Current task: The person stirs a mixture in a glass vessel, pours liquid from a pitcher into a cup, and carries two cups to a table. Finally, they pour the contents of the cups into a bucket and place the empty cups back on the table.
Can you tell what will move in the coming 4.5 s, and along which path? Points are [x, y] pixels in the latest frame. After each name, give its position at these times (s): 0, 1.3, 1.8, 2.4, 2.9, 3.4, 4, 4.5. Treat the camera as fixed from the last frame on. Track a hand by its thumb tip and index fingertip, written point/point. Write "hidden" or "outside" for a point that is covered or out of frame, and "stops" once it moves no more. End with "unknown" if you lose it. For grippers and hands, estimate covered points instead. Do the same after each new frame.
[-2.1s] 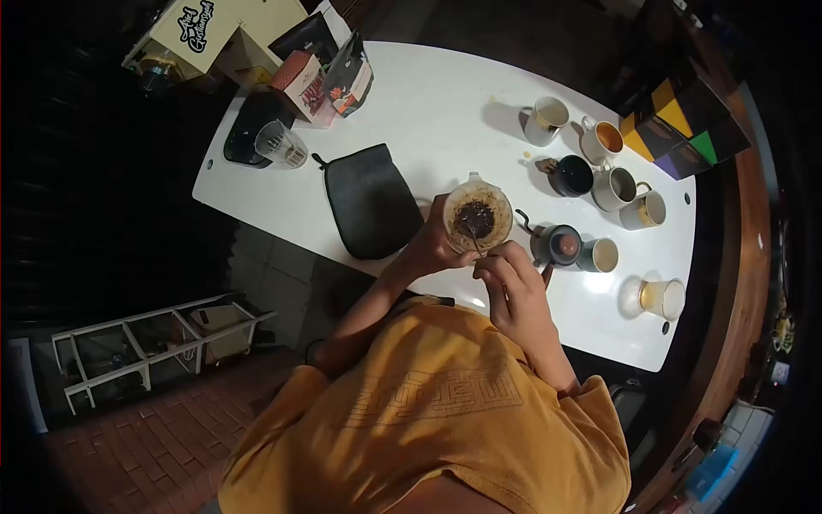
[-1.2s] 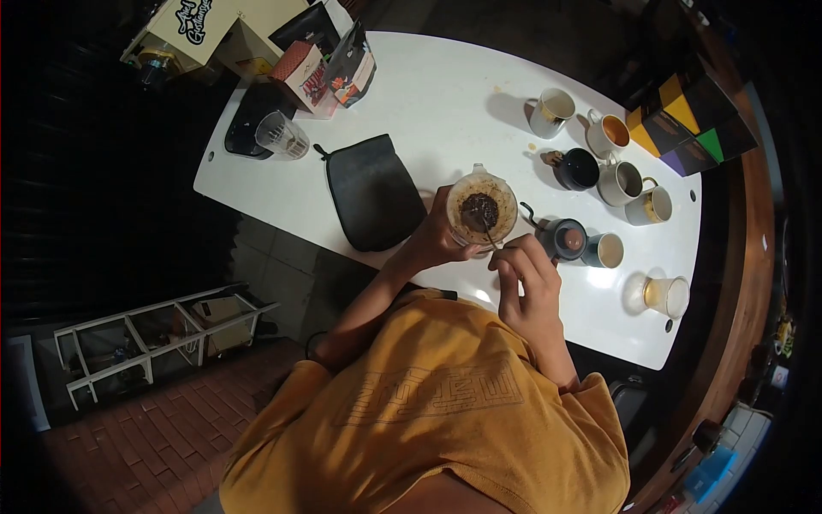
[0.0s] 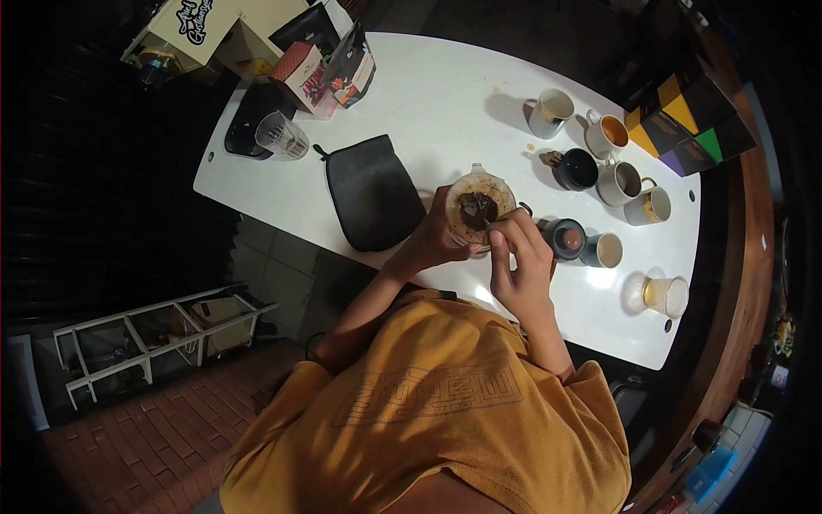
metal spoon: [484, 221] [509, 218] [502, 232] [500, 231] [494, 233] [508, 227] [519, 241] [506, 247]
left hand: [485, 250]/[467, 187] [484, 251]/[467, 187] [484, 250]/[468, 187] [484, 250]/[466, 186] [484, 249]/[467, 186] [481, 255]/[469, 188] [452, 250]/[432, 193] [472, 253]/[449, 193]
right hand: [494, 233]/[494, 234] [523, 237]/[520, 240] [518, 242]/[514, 245] [509, 254]/[509, 254] [503, 248]/[504, 247] [521, 235]/[521, 233] [580, 252]/[585, 243] [527, 269]/[539, 234]

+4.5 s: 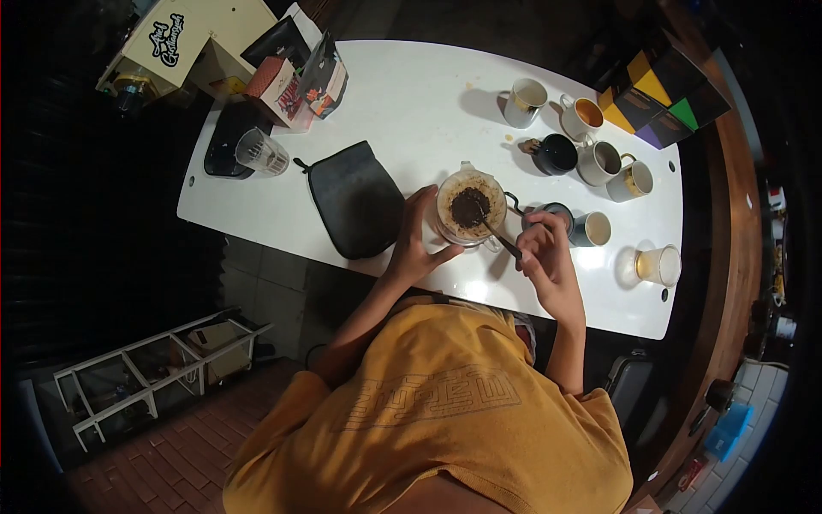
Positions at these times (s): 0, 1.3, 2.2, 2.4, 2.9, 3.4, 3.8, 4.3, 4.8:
metal spoon: [498, 235] [494, 220] [498, 222] [502, 215] [491, 227] [490, 225] [492, 221] [507, 219] [501, 229]
left hand: [465, 246]/[435, 190] [469, 244]/[451, 194] [473, 245]/[454, 196] [473, 245]/[458, 197] [471, 243]/[453, 194] [470, 243]/[457, 195] [471, 244]/[456, 194] stops
right hand: [522, 254]/[529, 219] [510, 240]/[503, 227] [507, 238]/[504, 227] [511, 229]/[509, 220] [504, 246]/[500, 234] [503, 242]/[501, 234] [506, 236]/[503, 226] [521, 223]/[518, 214] [520, 242]/[516, 234]

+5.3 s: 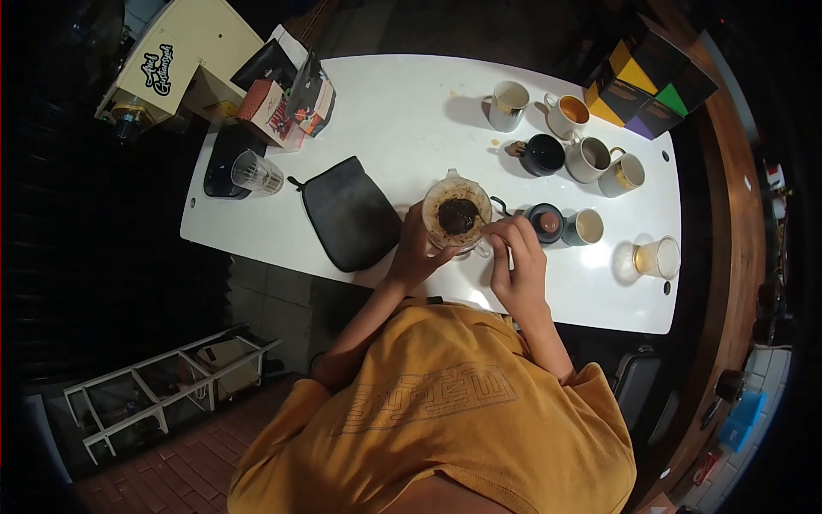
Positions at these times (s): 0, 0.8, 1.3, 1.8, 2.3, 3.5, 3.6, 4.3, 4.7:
metal spoon: [480, 224] [484, 226] [484, 224] [487, 223] [498, 223] [503, 228] [503, 230] [538, 209] [600, 163]
clear coffee dripper with filter and grounds: [456, 212] [456, 212] [456, 212] [456, 212] [456, 212] [462, 217] [463, 216] [489, 193] [555, 140]
right hand: [497, 237]/[491, 231] [508, 236]/[502, 236] [504, 231]/[500, 232] [506, 234]/[503, 234] [507, 229]/[505, 208] [533, 232]/[503, 220] [529, 233]/[505, 220] [562, 215]/[527, 202] [615, 170]/[582, 161]

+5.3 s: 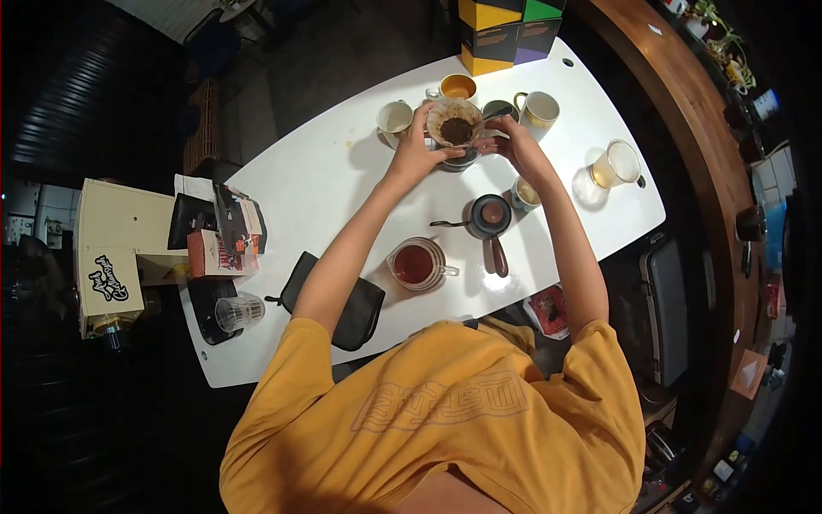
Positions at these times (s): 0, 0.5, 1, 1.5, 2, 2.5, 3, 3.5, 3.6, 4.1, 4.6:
glass coffee pitcher: [416, 263] [416, 263] [416, 263] [416, 263] [417, 264] [422, 270] [403, 244] [385, 235] [382, 236] [374, 226] [360, 215]
white mug with gold print: [394, 122] [394, 122] [394, 122] [396, 124] [367, 152] [345, 250] [360, 273] [361, 267] [363, 267] [364, 267] [356, 266]
left hand: [462, 155]/[434, 103] [469, 161]/[440, 107] [398, 149]/[355, 121] [418, 138]/[383, 115] [392, 163]/[360, 142] [369, 261]/[333, 233] [381, 290]/[343, 255] [384, 285]/[346, 247] [387, 285]/[347, 246] [389, 286]/[349, 245] [382, 286]/[344, 247]
right hand: [504, 114]/[482, 125] [503, 128]/[488, 131] [531, 156]/[520, 166] [444, 275]/[447, 263] [437, 267]/[441, 278] [436, 252]/[444, 270] [397, 232]/[425, 238] [362, 235]/[385, 236] [357, 240]/[379, 237] [358, 243]/[373, 238] [341, 257]/[361, 247]

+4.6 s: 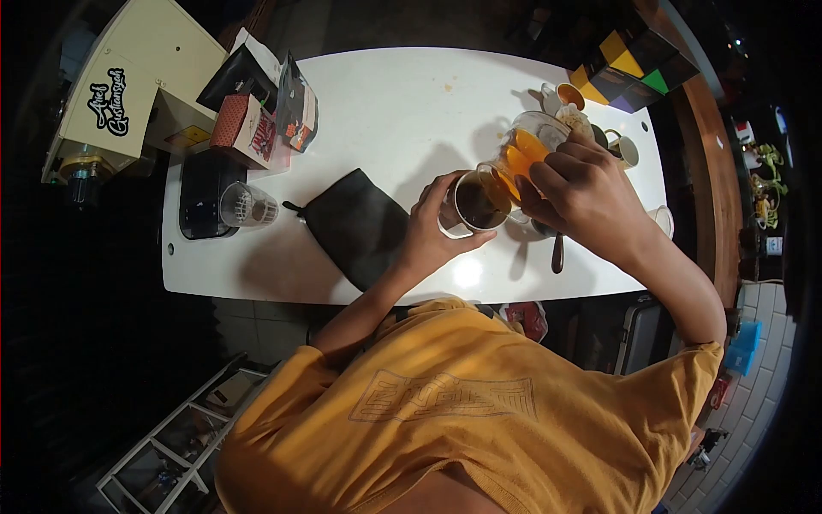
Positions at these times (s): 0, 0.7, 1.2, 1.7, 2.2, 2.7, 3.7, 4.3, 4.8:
glass coffee pitcher: [529, 157] [529, 141] [527, 141] [532, 139] [531, 144] [558, 143] [465, 229] [461, 224] [459, 224]
white mug with gold print: [475, 203] [473, 199] [474, 198] [477, 197] [474, 199] [472, 190] [415, 106] [403, 78] [403, 79]
left hand: [492, 234]/[471, 179] [491, 230]/[467, 173] [492, 232]/[466, 171] [496, 233]/[467, 166] [496, 228]/[472, 170] [489, 223]/[464, 162] [436, 127]/[413, 96] [425, 90]/[401, 70] [425, 89]/[401, 71]
right hand: [526, 186]/[551, 187] [527, 189]/[547, 191] [533, 200]/[541, 199] [531, 192]/[558, 200] [549, 212]/[545, 201] [594, 149]/[601, 169] [511, 225]/[508, 248] [504, 218]/[505, 241] [502, 220]/[504, 228]

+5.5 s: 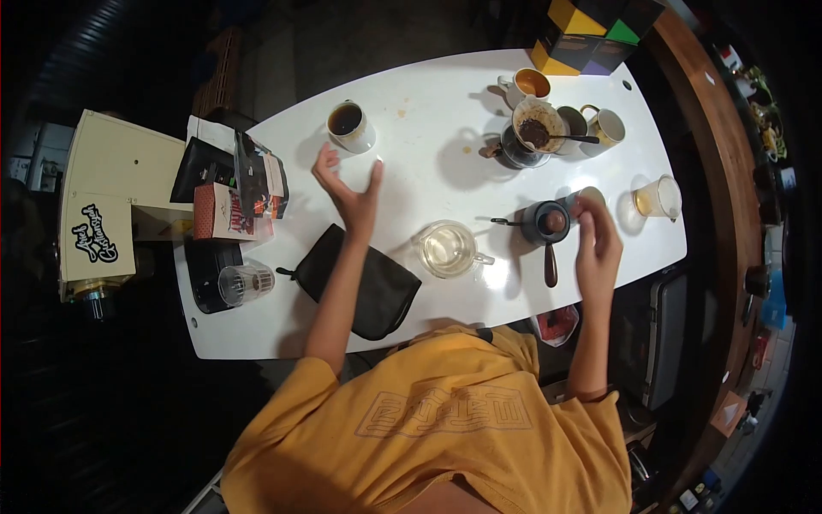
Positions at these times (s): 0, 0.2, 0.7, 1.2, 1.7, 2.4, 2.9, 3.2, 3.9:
metal spoon: [574, 137] [574, 137] [574, 135] [576, 135] [504, 219] [487, 233] stops
clear coffee dripper with filter and grounds: [537, 127] [537, 127] [536, 129] [527, 134] [456, 236] [444, 255] stops
dark gooseneck kettle with wooden handle: [546, 224] [546, 224] [546, 224] [546, 224] [546, 224] [546, 224] [546, 224] [546, 224] [560, 235]
left hand: [381, 164]/[329, 146] [470, 159]/[421, 105] [536, 160]/[522, 104] [531, 176]/[508, 109] [461, 270]/[426, 217] [456, 287]/[414, 238] [431, 297]/[372, 248] [413, 277]/[372, 240] [393, 278]/[363, 246]
right hand: [589, 214]/[581, 203] [592, 172]/[584, 156] [565, 147]/[557, 142] [570, 157]/[559, 144] [513, 242]/[496, 233] [495, 256]/[480, 244] [584, 267]/[589, 258] [553, 255]/[537, 261] [574, 269]/[564, 289]

